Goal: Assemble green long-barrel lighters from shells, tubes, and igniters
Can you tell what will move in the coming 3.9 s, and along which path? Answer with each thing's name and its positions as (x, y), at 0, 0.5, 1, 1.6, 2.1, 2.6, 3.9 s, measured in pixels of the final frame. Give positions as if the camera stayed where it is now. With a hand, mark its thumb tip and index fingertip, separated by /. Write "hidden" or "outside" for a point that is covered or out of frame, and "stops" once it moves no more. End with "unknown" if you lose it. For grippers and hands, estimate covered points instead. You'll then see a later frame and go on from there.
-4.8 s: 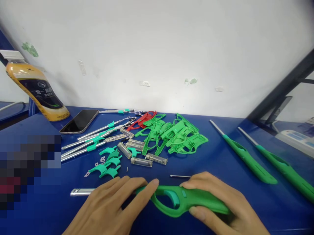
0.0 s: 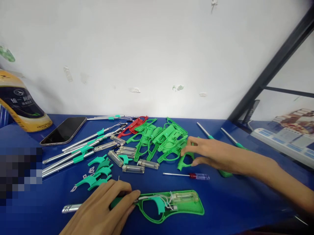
green long-barrel lighter body with metal tube: (157, 204) (156, 205) (156, 204) (157, 205) (151, 213) (151, 212) (151, 208)
green lighter shell half: (188, 155) (192, 158) (210, 152) (191, 181) (161, 203) (161, 201) (165, 203)
left hand: (122, 207)/(138, 195) (123, 202)/(142, 193) (125, 205)/(140, 194) (129, 206)/(140, 183) (124, 206)/(139, 188) (127, 207)/(142, 197) (126, 205)/(137, 199)
right hand: (189, 162)/(181, 158) (187, 170)/(190, 160) (203, 127)/(197, 132) (173, 177)/(179, 173) (150, 204)/(154, 206) (151, 205)/(151, 195) (180, 211)/(175, 197)

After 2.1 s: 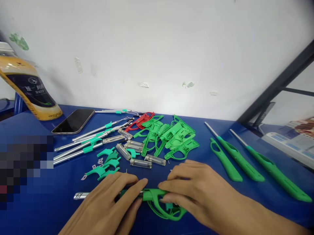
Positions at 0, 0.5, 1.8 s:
left hand: (134, 198)/(148, 181) (138, 199)/(150, 191) (136, 197)/(146, 192)
right hand: (158, 198)/(161, 200) (161, 199)/(159, 190) (190, 208)/(184, 194)

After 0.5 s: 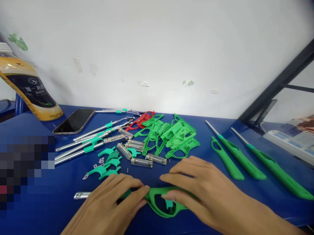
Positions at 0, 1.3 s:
right hand: (162, 198)/(160, 189) (192, 207)/(185, 193)

